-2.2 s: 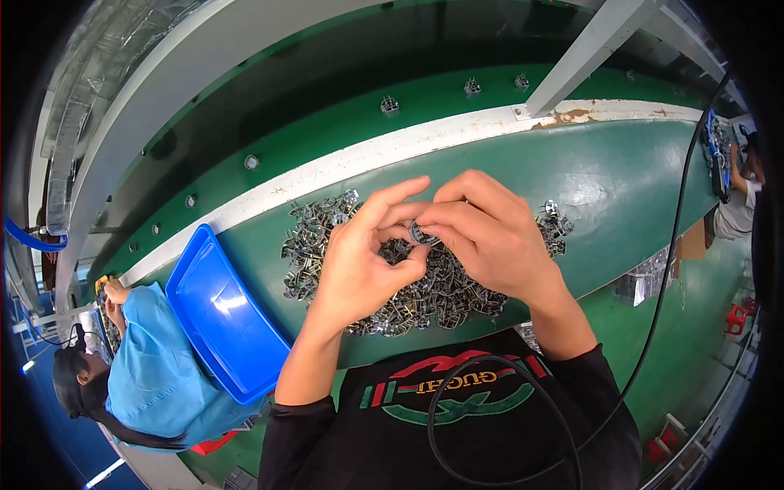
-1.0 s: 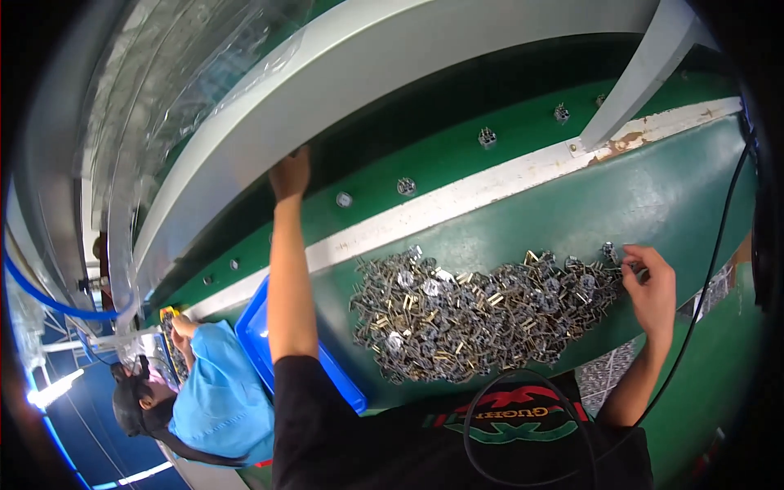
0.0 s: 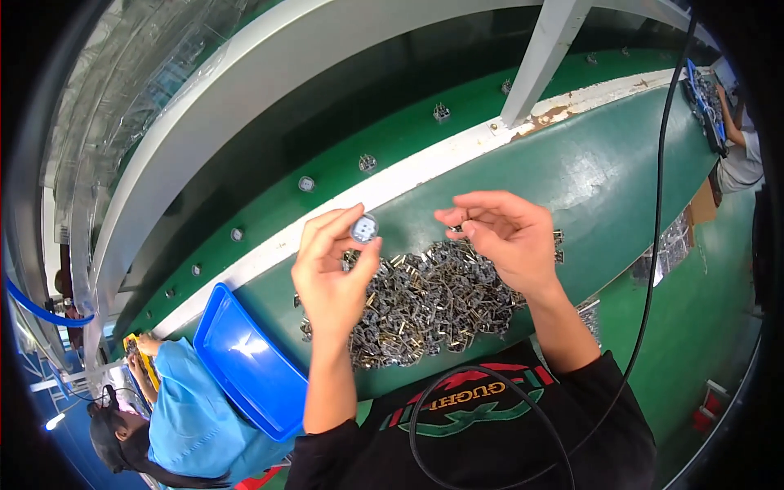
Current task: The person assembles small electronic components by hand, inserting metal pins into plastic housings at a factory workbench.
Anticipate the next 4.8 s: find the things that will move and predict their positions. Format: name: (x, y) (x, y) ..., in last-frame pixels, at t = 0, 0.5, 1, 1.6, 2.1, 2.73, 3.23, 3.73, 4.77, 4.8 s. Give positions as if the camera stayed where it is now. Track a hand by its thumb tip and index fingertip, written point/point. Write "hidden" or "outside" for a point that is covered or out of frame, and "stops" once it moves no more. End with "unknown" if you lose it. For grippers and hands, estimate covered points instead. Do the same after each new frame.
round gray plastic housing: (364, 228) (426, 269) (431, 289) (400, 263) (353, 167) stops
round gray plastic housing: (305, 184) (305, 184) (305, 184) (305, 184) (305, 184) (472, 178) (483, 239) (492, 273) (449, 239) (433, 221)
metal plate with pins: (457, 228) (450, 259) (440, 282) (404, 262) (353, 167) stops
metal plate with pins: hidden hidden hidden hidden (543, 217) (547, 202) (515, 242) (497, 256) (455, 238) (438, 219)
left hand: (377, 241)/(360, 207) (435, 282)/(415, 232) (448, 300)/(433, 248) (391, 267)/(388, 241) (326, 173)/(322, 161) (460, 190)/(451, 164) (474, 238)/(475, 219) (466, 252)/(478, 233) (427, 236)/(431, 204) (413, 222)/(416, 193)
right hand: (466, 225)/(456, 198) (462, 253)/(449, 226) (451, 280)/(440, 265) (477, 259)/(457, 239) (552, 224)/(549, 210) (520, 223)/(518, 190) (485, 235)/(485, 213) (476, 239)/(481, 220) (494, 234)/(488, 222) (505, 224)/(498, 211)

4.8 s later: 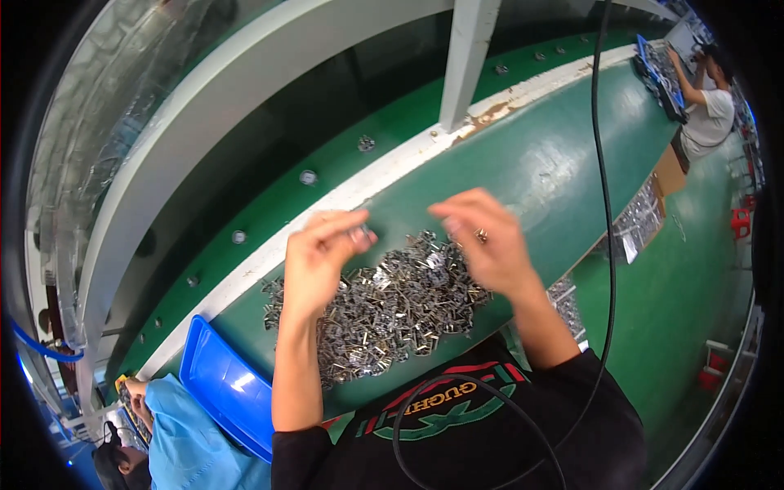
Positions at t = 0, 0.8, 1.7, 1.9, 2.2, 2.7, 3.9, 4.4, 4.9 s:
round gray plastic housing: (363, 233) (331, 124) stops
round gray plastic housing: (307, 178) (328, 162) (351, 278) (349, 265) (313, 183) (319, 176) stops
round gray plastic housing: (239, 236) (239, 236) (239, 236) (239, 236) (270, 208) (295, 187) (331, 287) (337, 294) (320, 194)
metal plate with pins: (365, 230) (331, 124) stops
metal plate with pins: hidden (464, 201) (360, 270) (357, 261) (304, 189) (319, 176) stops
metal plate with pins: hidden hidden hidden hidden hidden (429, 226) (369, 274) (358, 281) (322, 192)
left hand: (361, 237)/(361, 208) (331, 174)/(327, 154) (397, 279)/(385, 242) (380, 253)/(380, 230) (328, 169)/(328, 161) (306, 195)/(308, 172) (377, 283)/(357, 249) (387, 284)/(366, 254) (330, 191)/(326, 182)
right hand: (449, 226)/(439, 214) (476, 211)/(471, 204) (400, 258)/(394, 248) (405, 252)/(388, 236) (428, 228)/(423, 220) (441, 225)/(430, 217) (382, 262)/(366, 247) (366, 270)/(353, 259) (438, 217)/(420, 209)

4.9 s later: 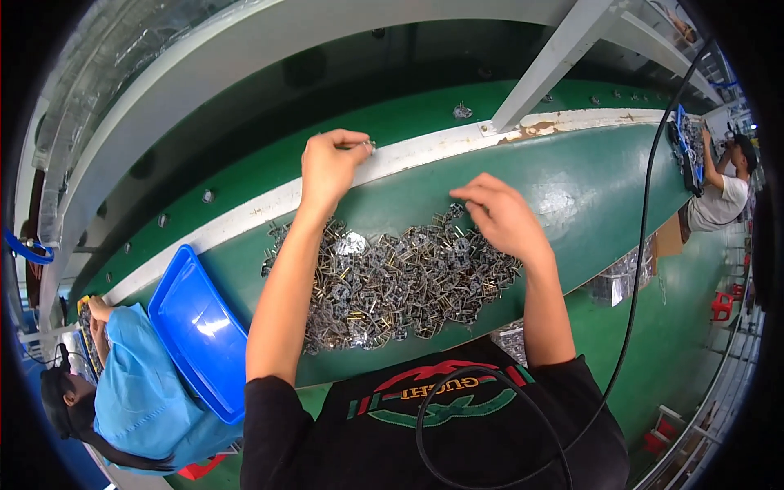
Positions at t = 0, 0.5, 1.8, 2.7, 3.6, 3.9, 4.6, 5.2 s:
round gray plastic housing: (369, 147) (444, 120) (444, 120) (444, 120) (444, 120) (444, 120) hidden hidden
round gray plastic housing: hidden hidden (399, 228) (348, 137) (389, 123) stops
round gray plastic housing: (207, 195) (207, 195) (207, 195) (207, 195) (326, 193) (366, 220) (371, 223) (377, 217)
metal plate with pins: (370, 147) (444, 120) (444, 120) (444, 120) (444, 120) (444, 120) hidden hidden
metal plate with pins: hidden (468, 212) (400, 227) (349, 137) (389, 123) stops
metal plate with pins: hidden hidden hidden hidden (476, 206) (448, 214) (392, 230) (387, 217)
metal plate with pins: hidden hidden hidden (482, 227) (469, 178) stops
left hand: (371, 150)/(368, 141) (324, 119)/(315, 103) (403, 238)/(401, 198) (344, 137)/(340, 130) (336, 207)/(325, 182) (378, 247)/(370, 207) (408, 252)/(396, 216) (382, 258)/(374, 218)
right hand: (472, 205)/(457, 192) (467, 214)/(473, 206) (415, 227)/(415, 223) (491, 227)/(501, 226) (477, 220)/(470, 199) (461, 228)/(444, 214) (409, 236)/(409, 228) (405, 237)/(411, 225)

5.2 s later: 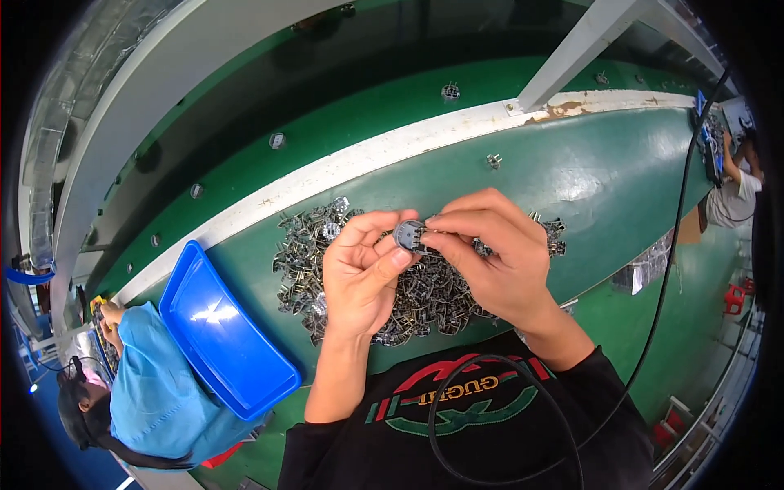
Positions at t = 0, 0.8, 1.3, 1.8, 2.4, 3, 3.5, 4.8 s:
round gray plastic housing: (408, 234) (418, 239) (431, 249) (433, 202) (477, 87) stops
round gray plastic housing: (277, 141) (277, 141) (277, 141) (277, 141) (348, 147) (421, 158) (446, 208) (378, 121)
metal plate with pins: (420, 230) (427, 237) (437, 249) (437, 202) (477, 87) stops
metal plate with pins: (494, 160) (494, 160) (494, 160) (494, 160) (494, 167) (463, 187) (439, 206) (377, 121)
left hand: (405, 257)/(395, 212) (426, 266)/(410, 220) (431, 268)/(416, 224) (418, 213)/(412, 186) (395, 101)/(391, 94) (410, 180)/(413, 146) (431, 228)/(441, 176) (375, 120)/(372, 110)
right hand: (431, 234)/(438, 222) (437, 231)/(444, 222) (443, 235)/(450, 227) (464, 211)/(455, 193) (487, 173)/(498, 161) (465, 187)/(466, 176) (447, 202)/(447, 190) (471, 200)/(478, 187)

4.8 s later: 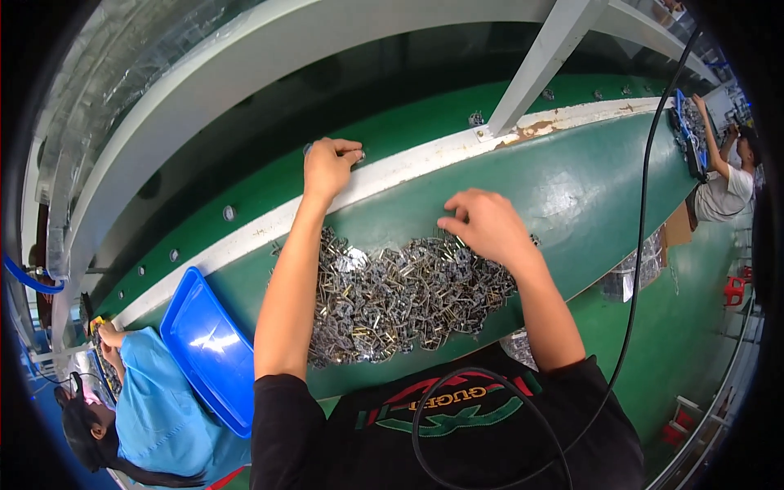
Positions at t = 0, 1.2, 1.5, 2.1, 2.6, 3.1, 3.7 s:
round gray plastic housing: (359, 156) (389, 147) stops
round gray plastic housing: (307, 149) (381, 241) (385, 252) (309, 167) (337, 158) stops
round gray plastic housing: (229, 213) (229, 213) (229, 213) (268, 198) (302, 185) (316, 176) (369, 226)
metal plate with pins: (359, 156) (389, 147) stops
metal plate with pins: hidden (379, 241) (385, 252) (305, 169) (337, 158) stops
metal plate with pins: hidden hidden hidden hidden (408, 219) (395, 211) (375, 222)
left hand: (359, 154)/(356, 145) (394, 257)/(396, 216) (405, 265)/(408, 225) (328, 163)/(324, 155) (304, 186)/(297, 172) (328, 179)/(326, 163) (361, 204)/(374, 211)
right hand: (446, 224)/(454, 212) (409, 232)/(400, 220) (406, 247)/(397, 239) (434, 237)/(442, 225) (409, 217)/(411, 210) (398, 211)/(398, 203) (385, 221)/(381, 210)

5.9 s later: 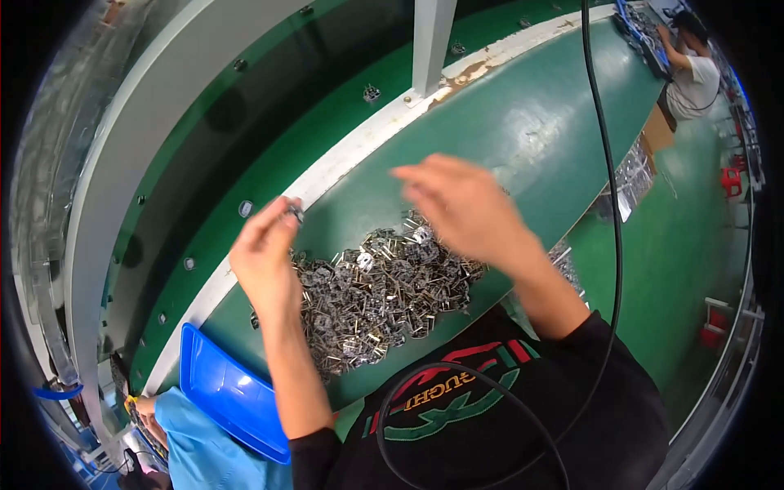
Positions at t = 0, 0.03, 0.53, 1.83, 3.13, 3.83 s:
round gray plastic housing: (294, 212) (289, 197) (287, 139) stops
round gray plastic housing: (246, 208) (246, 208) hidden (339, 238) (280, 154) (280, 154)
round gray plastic housing: (189, 262) (189, 262) (189, 262) (189, 262) (253, 209) (317, 252)
metal plate with pins: (295, 212) (290, 197) (287, 139) stops
metal plate with pins: hidden hidden (502, 192) (340, 236) (280, 154) (280, 154)
metal plate with pins: hidden hidden hidden hidden (422, 188) (340, 241)
left hand: (294, 216)/(284, 198) (284, 205)/(275, 189) (275, 150)/(263, 139) (359, 246)/(340, 215) (268, 212)/(256, 193) (352, 253)/(334, 219)
right hand: (417, 199)/(408, 181) (439, 183)/(431, 166) (514, 199)/(508, 185) (343, 227)/(341, 222) (426, 187)/(421, 177) (358, 235)/(342, 226)

